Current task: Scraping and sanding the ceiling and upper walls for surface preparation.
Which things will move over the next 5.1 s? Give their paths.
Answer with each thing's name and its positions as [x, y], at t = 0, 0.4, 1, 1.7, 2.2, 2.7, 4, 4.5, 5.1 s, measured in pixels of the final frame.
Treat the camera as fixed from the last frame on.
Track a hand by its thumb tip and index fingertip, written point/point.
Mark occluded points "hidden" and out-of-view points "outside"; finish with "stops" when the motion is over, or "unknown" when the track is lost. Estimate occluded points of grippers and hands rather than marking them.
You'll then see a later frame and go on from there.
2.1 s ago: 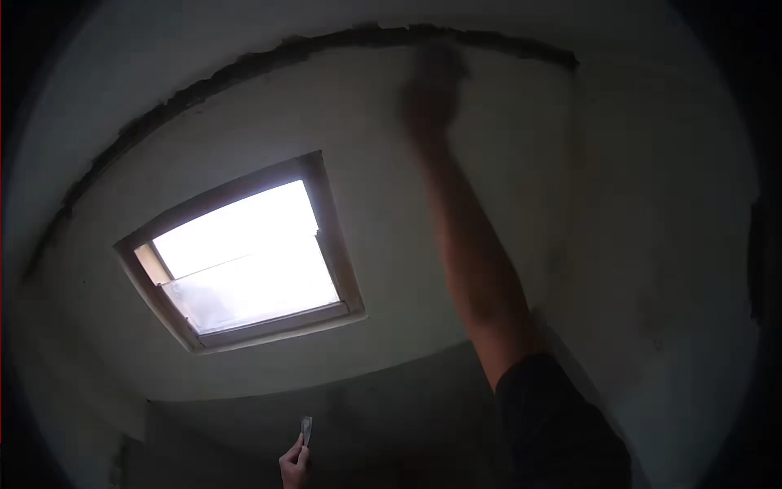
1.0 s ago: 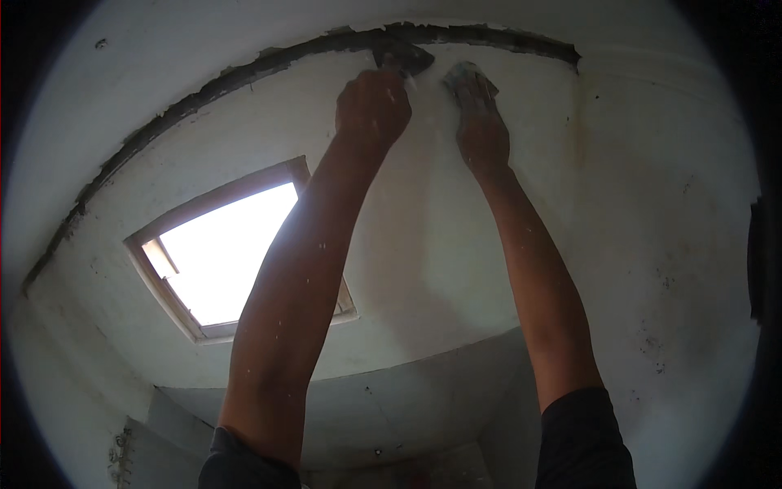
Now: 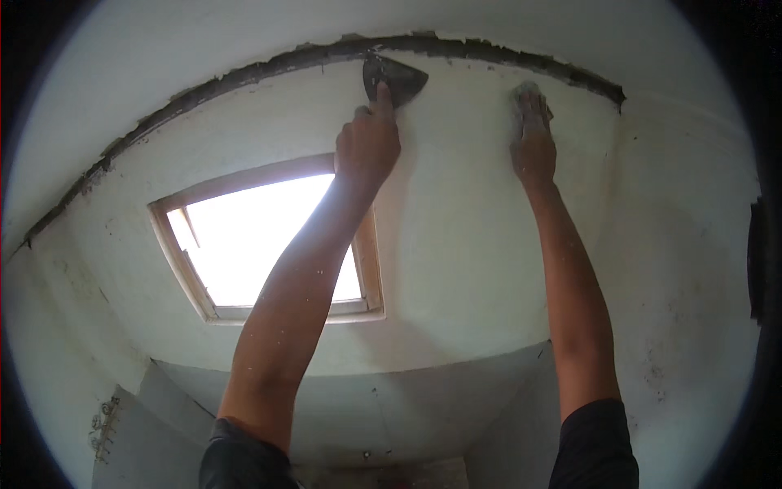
metal scraper with yellow handle: [390, 84] [381, 85] [383, 85] [386, 116] [436, 85] [325, 131] [418, 95] [468, 61] [301, 128]
folded gray sandpaper: [529, 104] [528, 103] [527, 108] [527, 107] [527, 110] [404, 83] [545, 122] [539, 120] [416, 80]
left hand: [387, 115]/[379, 88] [377, 121]/[370, 91] [386, 108]/[378, 83] [388, 146]/[380, 121] [425, 110]/[430, 84] [298, 158]/[313, 136] [414, 125]/[409, 100] [470, 92]/[458, 90] [297, 148]/[295, 129]
right hand: [519, 116]/[525, 91] [521, 122]/[522, 97] [526, 121]/[525, 91] [526, 127]/[524, 99] [525, 129]/[526, 99] [411, 107]/[392, 80] [540, 144]/[549, 115] [534, 141]/[540, 111] [410, 103]/[404, 70]

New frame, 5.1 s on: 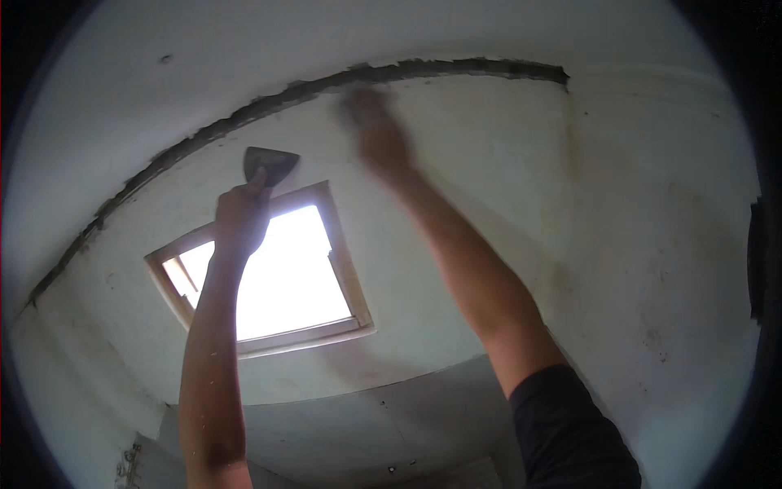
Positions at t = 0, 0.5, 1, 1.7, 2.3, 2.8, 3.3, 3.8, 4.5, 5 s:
metal scraper with yellow handle: [268, 170] [260, 179] [253, 178] hidden hidden [250, 183] [245, 176] [235, 178] [252, 178] [253, 180]
folded gray sandpaper: [364, 105] [558, 101] [361, 214] [383, 312] [401, 357] [405, 347] [446, 237] [428, 245] [553, 191] [557, 162]
left hand: [267, 189]/[263, 171] [252, 202]/[253, 180] [245, 201]/[249, 184] [253, 193]/[246, 172] [257, 193]/[252, 172] [229, 179]/[243, 162] [232, 205]/[238, 184] [230, 203]/[232, 181] [245, 198]/[249, 173] [258, 198]/[260, 174]
right hand: [362, 128]/[351, 99] [553, 121]/[551, 93] [372, 225]/[354, 212] [388, 317]/[369, 313] [406, 357]/[388, 354] [416, 349]/[396, 340] [459, 250]/[461, 230] [455, 251]/[452, 232] [537, 195]/[552, 179] [552, 166]/[562, 147]

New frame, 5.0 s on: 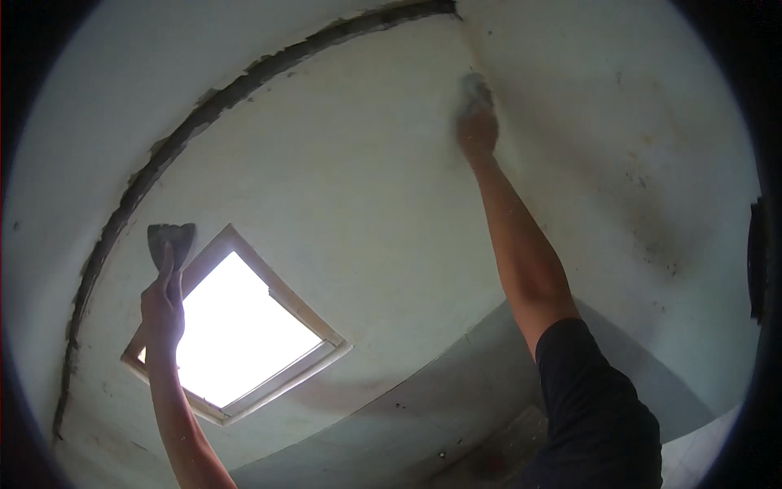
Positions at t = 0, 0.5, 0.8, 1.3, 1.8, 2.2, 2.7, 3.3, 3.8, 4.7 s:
metal scraper with yellow handle: [170, 248] [172, 247] [166, 246] [147, 241] [163, 238] [181, 280] [209, 328] [269, 423] [281, 406] [295, 397]
folded gray sandpaper: [475, 94] [455, 61] [511, 179] [485, 285] [490, 313] [419, 366] [442, 323] stops
left hand: [180, 264]/[175, 239] [176, 270]/[170, 242] [169, 272]/[163, 243] [157, 273]/[153, 256] [160, 273]/[160, 246] [158, 267]/[163, 242] [217, 348]/[211, 330] [269, 440]/[266, 424] [281, 422]/[278, 408] [292, 410]/[297, 395]
right hand: [471, 101]/[474, 77] [461, 81]/[449, 53] [503, 186]/[511, 165] [476, 292]/[492, 281] [476, 316]/[490, 306] [414, 372]/[427, 356] [433, 334]/[441, 315] stops

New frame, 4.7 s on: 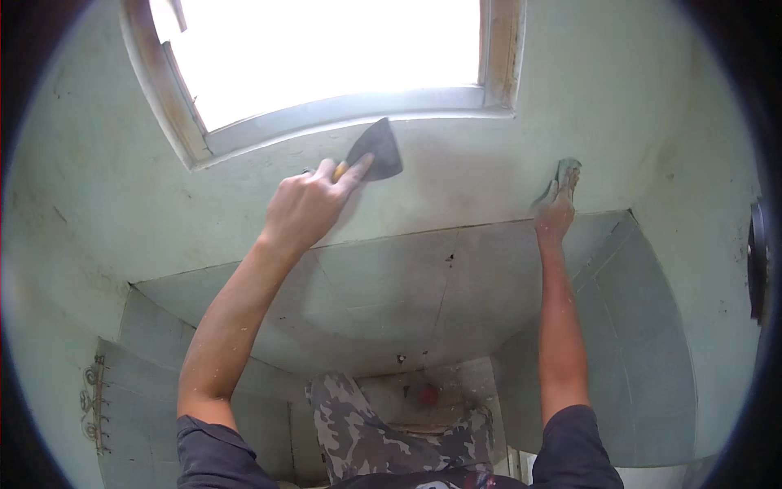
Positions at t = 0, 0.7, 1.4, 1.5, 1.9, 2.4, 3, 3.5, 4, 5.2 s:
metal scraper with yellow handle: [369, 156] [481, 144] [464, 147] [457, 151] [497, 149] [513, 152] [513, 141] [366, 208] [292, 244] [281, 249]
folded gray sandpaper: [565, 177] [568, 179] [566, 179] [566, 181] [568, 181] [566, 179] [569, 180] [578, 175] [533, 149] [405, 215]
left hand: [348, 178]/[373, 156] [450, 158]/[476, 140] [429, 169]/[455, 147] [423, 171]/[450, 149] [462, 164]/[490, 146] [481, 167]/[504, 149] [487, 167]/[509, 141] [355, 241]/[364, 208] [290, 271]/[287, 244] [282, 273]/[283, 247]
right hand: [556, 183]/[572, 169] [557, 185]/[573, 170] [556, 184]/[572, 169] [556, 186]/[572, 171] [557, 186]/[572, 170] [557, 185]/[571, 170] [557, 188]/[571, 172] [561, 180]/[579, 165] [501, 167]/[504, 137] [432, 229]/[428, 203]

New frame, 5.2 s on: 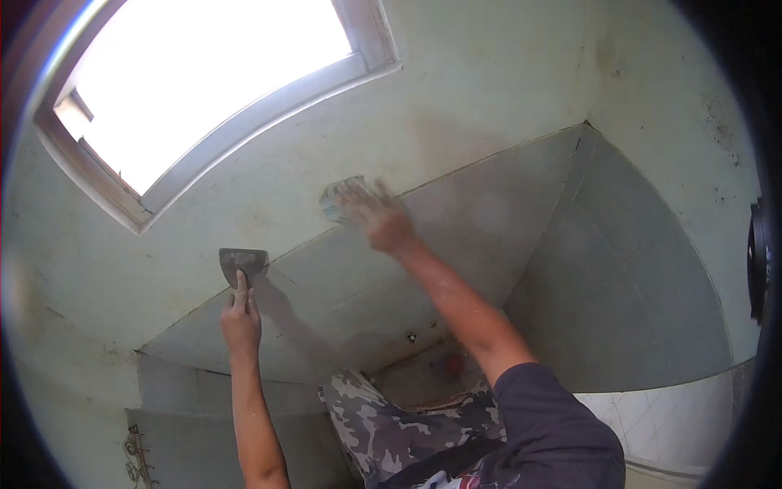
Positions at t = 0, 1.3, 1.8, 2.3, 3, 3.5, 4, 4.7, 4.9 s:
metal scraper with yellow handle: [243, 270] [244, 265] [337, 313] [359, 318] [399, 304] [481, 159] [439, 176] [450, 167] [443, 168]
folded gray sandpaper: [345, 199] [372, 204] [375, 297] [388, 321] [406, 332] [376, 335] [359, 326] [339, 353] [336, 346]
left hand: [251, 292]/[243, 267] [253, 288]/[245, 264] [326, 329]/[348, 329] [355, 337]/[372, 333] [403, 331]/[409, 340] [369, 340]/[374, 340] [355, 332]/[357, 332] [338, 354]/[327, 351] [330, 346]/[326, 343]
right hand: [376, 204]/[361, 181] [376, 221]/[385, 198] [388, 294]/[383, 287] [385, 321]/[387, 314] [425, 329]/[418, 287] [506, 168]/[485, 146] [471, 182]/[444, 166] [477, 176]/[450, 161] [471, 178]/[449, 161]

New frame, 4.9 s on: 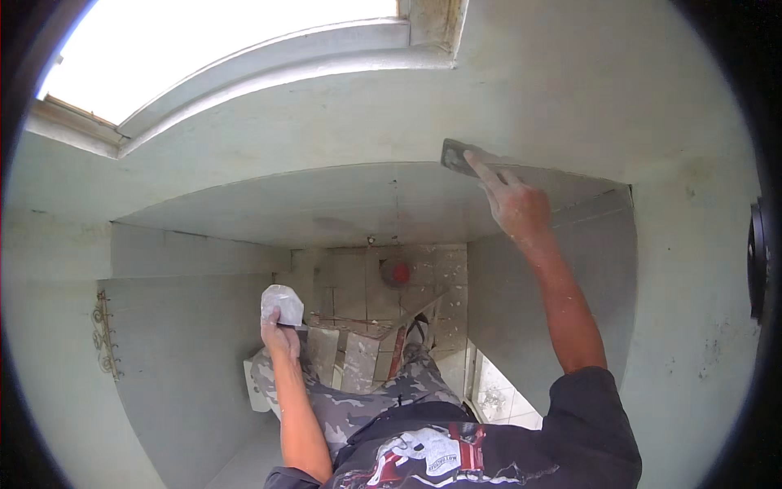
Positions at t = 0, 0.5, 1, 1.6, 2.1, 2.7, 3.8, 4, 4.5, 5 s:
metal scraper with yellow handle: [464, 159] [466, 157] [407, 157] [427, 159] [402, 158] [402, 157] [310, 158] [247, 165] [251, 171] [218, 179]
folded gray sandpaper: [282, 306] [273, 283] [269, 273] [273, 308] [273, 314] [277, 315] [289, 335] stops
left hand: [276, 308]/[272, 299] [267, 288]/[262, 279] [257, 278]/[265, 270] [260, 311]/[265, 303] [262, 317]/[266, 311] [267, 321]/[270, 312] [281, 337]/[284, 332] [282, 336]/[288, 331] [283, 332]/[286, 327] [280, 333]/[284, 325]
right hand: [492, 188]/[476, 157] [496, 180]/[464, 149] [434, 178]/[438, 151] [440, 175]/[451, 165] [418, 182]/[431, 172] [414, 175]/[427, 164] [324, 176]/[334, 170] [279, 179]/[283, 171] [275, 183]/[286, 176] [237, 192]/[243, 188]

